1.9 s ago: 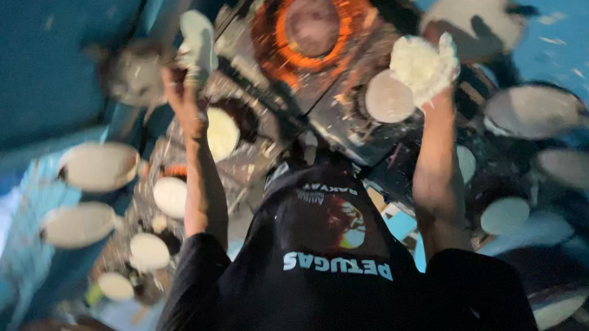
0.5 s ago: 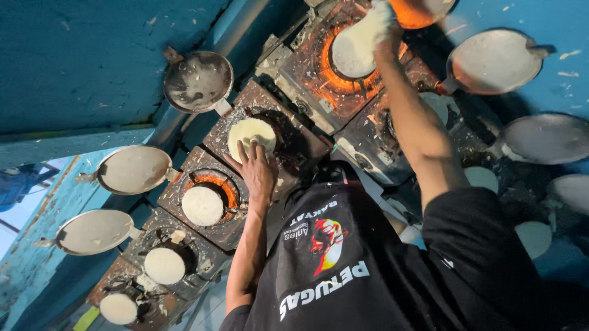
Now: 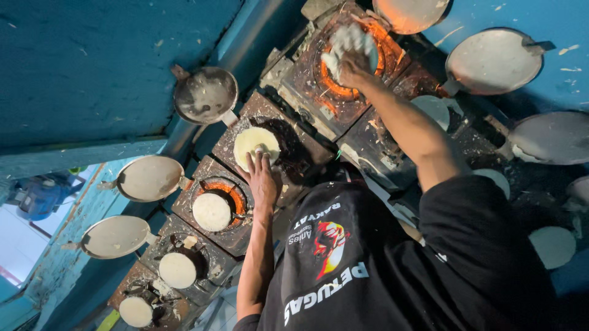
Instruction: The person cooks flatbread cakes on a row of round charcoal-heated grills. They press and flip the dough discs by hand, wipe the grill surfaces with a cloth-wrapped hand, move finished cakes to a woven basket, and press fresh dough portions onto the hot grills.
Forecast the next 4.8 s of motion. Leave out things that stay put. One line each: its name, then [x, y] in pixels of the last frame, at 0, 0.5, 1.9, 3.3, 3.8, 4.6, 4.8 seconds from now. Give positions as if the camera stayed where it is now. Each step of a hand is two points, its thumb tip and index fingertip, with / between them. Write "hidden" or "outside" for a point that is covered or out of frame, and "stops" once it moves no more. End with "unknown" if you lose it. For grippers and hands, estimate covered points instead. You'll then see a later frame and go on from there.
lump of sticky white dough: [350, 51] [377, 37] [258, 143] [262, 114] [259, 157] [214, 201] [223, 205]
stack of thin round flatbreads: [257, 149] [257, 149] [212, 211] [212, 210] [210, 208] [179, 269] [180, 269]
left hand: [274, 168]/[266, 150] [278, 172]/[266, 150] [230, 228]/[221, 217] [229, 204]/[217, 208] [227, 209]/[216, 210] [196, 287]/[186, 281] [204, 286]/[189, 281]
right hand: [333, 53]/[338, 44] outside/[373, 10] [258, 141]/[257, 124] [253, 90]/[253, 96] [256, 135]/[241, 138] [218, 213]/[219, 210] [226, 220]/[223, 208]

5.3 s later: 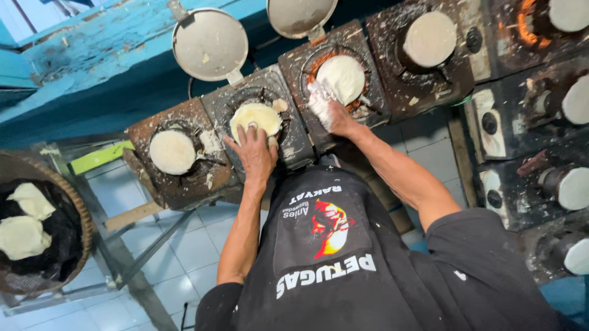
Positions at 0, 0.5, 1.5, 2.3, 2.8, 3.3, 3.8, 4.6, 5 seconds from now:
lump of sticky white dough: [331, 88] [344, 67] [384, 60] [253, 110] [264, 116] [275, 113] [255, 122] [284, 125] [225, 152]
stack of thin round flatbreads: [255, 123] [254, 125] [254, 126] [167, 146] [173, 148] [172, 147] [171, 146] [174, 148] [118, 156]
left hand: [272, 145]/[263, 134] [276, 145]/[264, 134] [277, 146]/[264, 134] [176, 168]/[171, 156] [200, 173]/[181, 160] [197, 165]/[181, 154] [188, 162]/[175, 150] [197, 168]/[182, 152] [101, 173]/[103, 162]
right hand: [326, 99]/[323, 92] [344, 75]/[333, 53] [414, 36]/[377, 42] [248, 128]/[246, 121] [253, 115]/[265, 105] [256, 118]/[258, 110] [245, 121]/[248, 111] [296, 105]/[278, 107] [237, 138]/[216, 140]

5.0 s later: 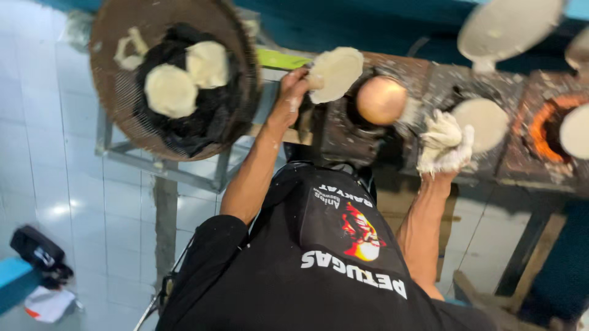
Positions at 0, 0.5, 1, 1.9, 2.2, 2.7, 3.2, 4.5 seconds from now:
lump of sticky white dough: [442, 133] [398, 145] [400, 159] [371, 103] [386, 104] [383, 101] [421, 116] outside
stack of thin round flatbreads: [335, 74] [214, 67] [211, 64] [213, 69] [213, 69] [213, 69] [213, 69] hidden
left hand: [313, 82]/[315, 71] [197, 75]/[184, 59] [237, 81]/[219, 60] [318, 105]/[334, 105] [317, 105]/[334, 105] [312, 107]/[329, 106] [313, 117]/[328, 110] outside
right hand: [470, 128]/[444, 117] [426, 137]/[405, 127] [409, 143]/[401, 134] [355, 111]/[362, 109] [377, 106]/[379, 101] [390, 96]/[393, 87] [407, 109]/[410, 107] outside

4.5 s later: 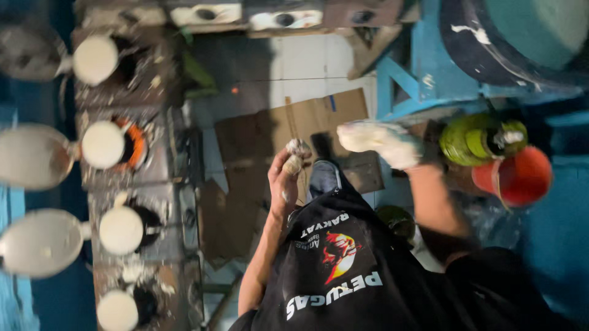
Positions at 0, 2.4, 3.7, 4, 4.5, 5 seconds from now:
lump of sticky white dough: [370, 138] outside outside outside outside outside
left hand: [293, 160]/[296, 142] [499, 12]/outside outside outside outside outside
right hand: [379, 142]/[358, 129] outside outside outside outside outside

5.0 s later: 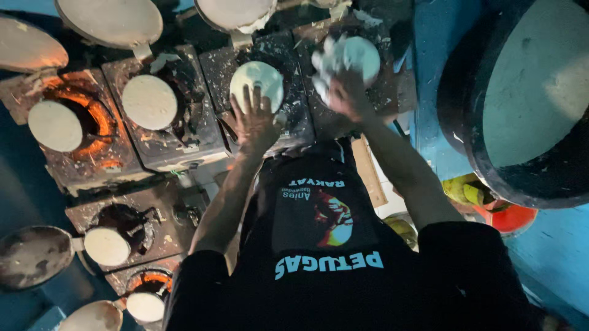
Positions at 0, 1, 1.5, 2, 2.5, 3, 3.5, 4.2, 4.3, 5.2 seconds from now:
lump of sticky white dough: [339, 64] [343, 66] [405, 36] [334, 73] [260, 96] [257, 90] [269, 78] [295, 47] [284, 64] [125, 93]
stack of thin round flatbreads: [257, 87] [263, 83] [268, 81] [201, 51] [128, 104] [126, 101] [131, 98] [139, 95] [139, 95] outside
left hand: [283, 116]/[267, 89] [275, 103]/[272, 80] [267, 103]/[275, 86] [194, 65]/[195, 43] [149, 115]/[148, 102] [152, 105]/[148, 87] [158, 116]/[150, 90] [159, 119]/[153, 92] [158, 117]/[152, 91] [10, 119]/outside
right hand: [324, 84]/[326, 74] [349, 71]/[349, 67] [414, 44]/[409, 43] [322, 68]/[315, 72] [245, 115]/[251, 110] [240, 105]/[249, 100] [259, 85]/[266, 82] [301, 17]/[287, 31] [295, 22]/[282, 37] [106, 111]/[96, 89]

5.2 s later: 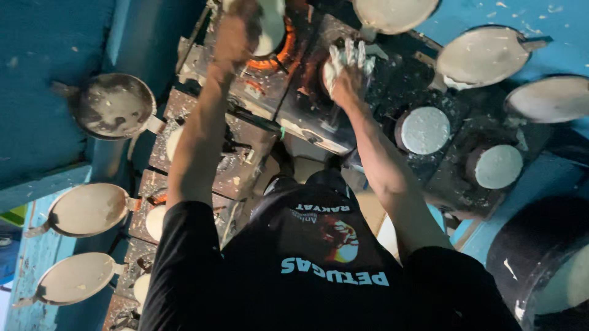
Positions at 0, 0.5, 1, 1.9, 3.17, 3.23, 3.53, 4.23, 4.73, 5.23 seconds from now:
lump of sticky white dough: [344, 64] [351, 64] [365, 65] [391, 64] hidden hidden [269, 16] [261, 8] [252, 13] outside
stack of thin round flatbreads: [261, 24] [257, 25] [258, 23] [259, 20] [192, 144] [193, 144] [195, 146] [191, 144] stops
left hand: [266, 14]/outside [266, 47]/[265, 27] [267, 46]/[269, 27] [287, 29]/[264, 5] [206, 170]/[200, 159] [208, 172]/[202, 160] [217, 173]/[202, 156] [211, 161]/[196, 147] [206, 156]/[195, 145] [220, 165]/[193, 145]
right hand: [317, 64]/[325, 43] [335, 58]/[347, 24] [343, 58]/[355, 43] [426, 40]/[388, 40] unknown

